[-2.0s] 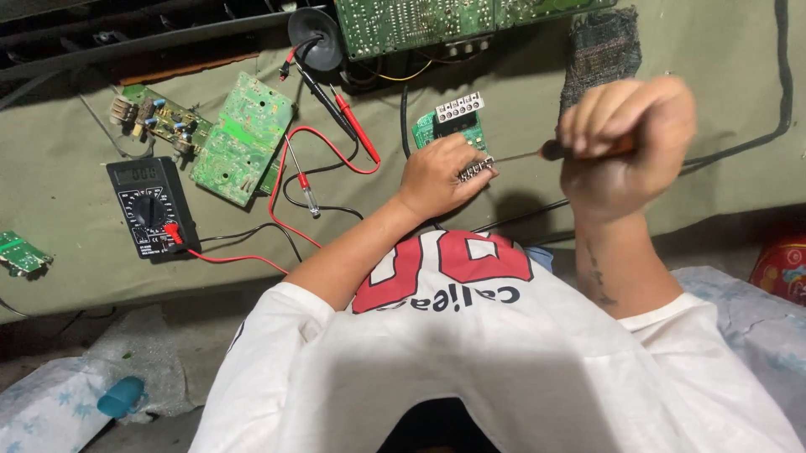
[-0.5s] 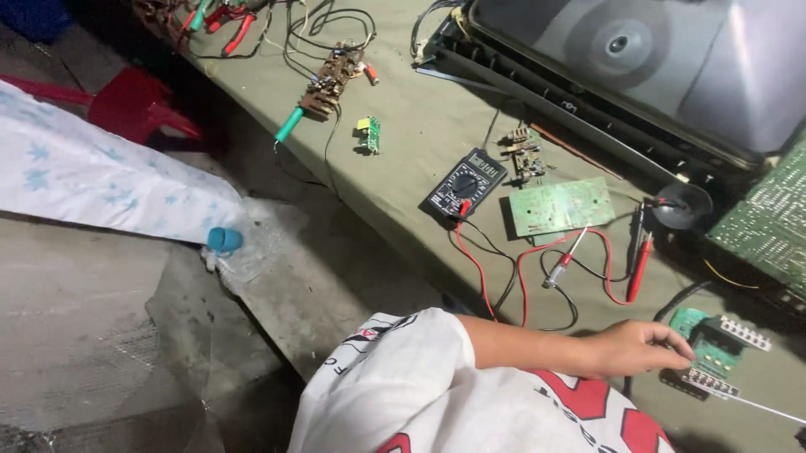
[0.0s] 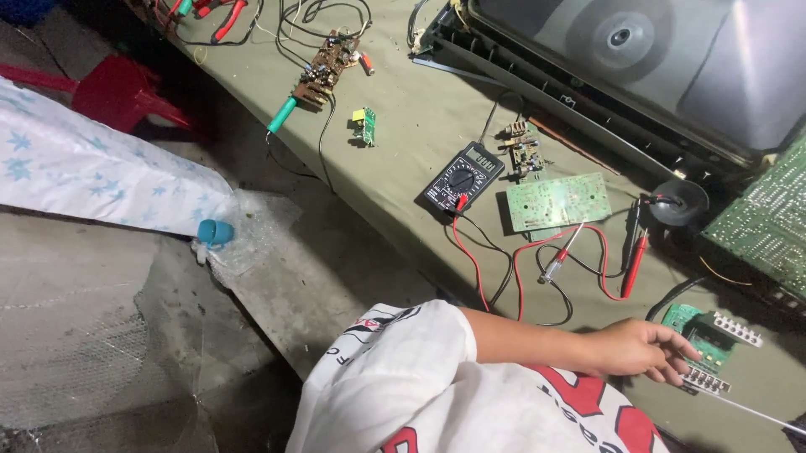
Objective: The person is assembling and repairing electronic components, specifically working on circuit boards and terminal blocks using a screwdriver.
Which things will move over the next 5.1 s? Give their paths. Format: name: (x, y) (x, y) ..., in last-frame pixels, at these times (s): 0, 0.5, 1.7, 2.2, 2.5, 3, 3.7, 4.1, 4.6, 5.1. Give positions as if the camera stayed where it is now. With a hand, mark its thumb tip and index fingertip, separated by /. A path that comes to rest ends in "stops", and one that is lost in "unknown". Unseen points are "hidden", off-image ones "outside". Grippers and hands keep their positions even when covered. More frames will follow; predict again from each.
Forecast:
small green circuit board with white terminal blocks: (710, 349) (712, 349) (726, 350) (735, 354) (729, 354) (717, 345) stops
left hand: (662, 361)/(695, 360) (704, 340)/(726, 343) (696, 366)/(715, 355) (691, 372)/(704, 370) (693, 381)/(702, 373) (705, 391)/(722, 373) (710, 395)/(713, 371) stops

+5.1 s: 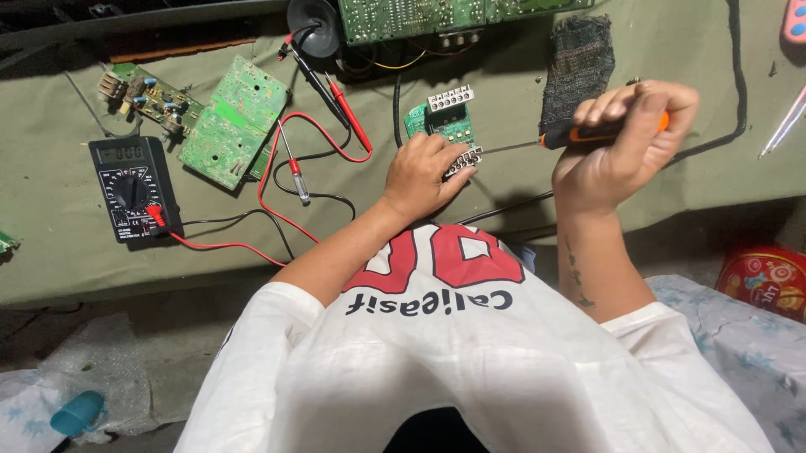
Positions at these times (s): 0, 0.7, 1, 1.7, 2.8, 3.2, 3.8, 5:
orange and black screwdriver: (563, 136) (564, 141) (558, 145) (546, 153) (538, 151) (563, 159) (558, 155) (541, 154)
small green circuit board with white terminal blocks: (446, 128) (446, 130) (445, 129) (447, 129) (446, 126) (449, 124) (450, 124) (473, 133)
left hand: (472, 169)/(464, 149) (472, 170)/(463, 151) (472, 169)/(463, 150) (472, 169)/(464, 150) (472, 167)/(467, 144) (481, 158)/(486, 151) (480, 157)/(480, 154) (504, 160)/(512, 149)
right hand: (657, 94)/(642, 98) (647, 104)/(632, 105) (657, 114)/(620, 129) (637, 128)/(595, 142) (582, 129)/(550, 153) (552, 149)/(535, 172) (516, 164)/(528, 184) (524, 171)/(528, 131)

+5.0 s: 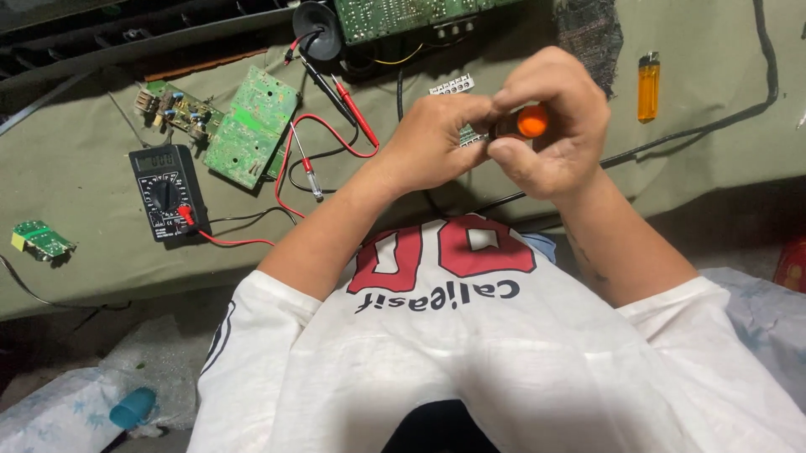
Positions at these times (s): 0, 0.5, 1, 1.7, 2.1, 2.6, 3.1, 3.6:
orange and black screwdriver: (514, 125) (519, 130) (529, 139) (510, 140) (504, 141) (495, 144) (484, 144) (472, 142)
left hand: (495, 141)/(502, 129) (497, 157)/(496, 126) (469, 164)/(467, 140) (466, 167)/(465, 137) stops
right hand: (496, 141)/(502, 104) (559, 94)/(536, 114) (585, 98)/(559, 117) (558, 106)/(535, 124) (552, 114)/(523, 136) (540, 126)/(512, 156) (519, 146)/(498, 176) (499, 136)/(486, 167)

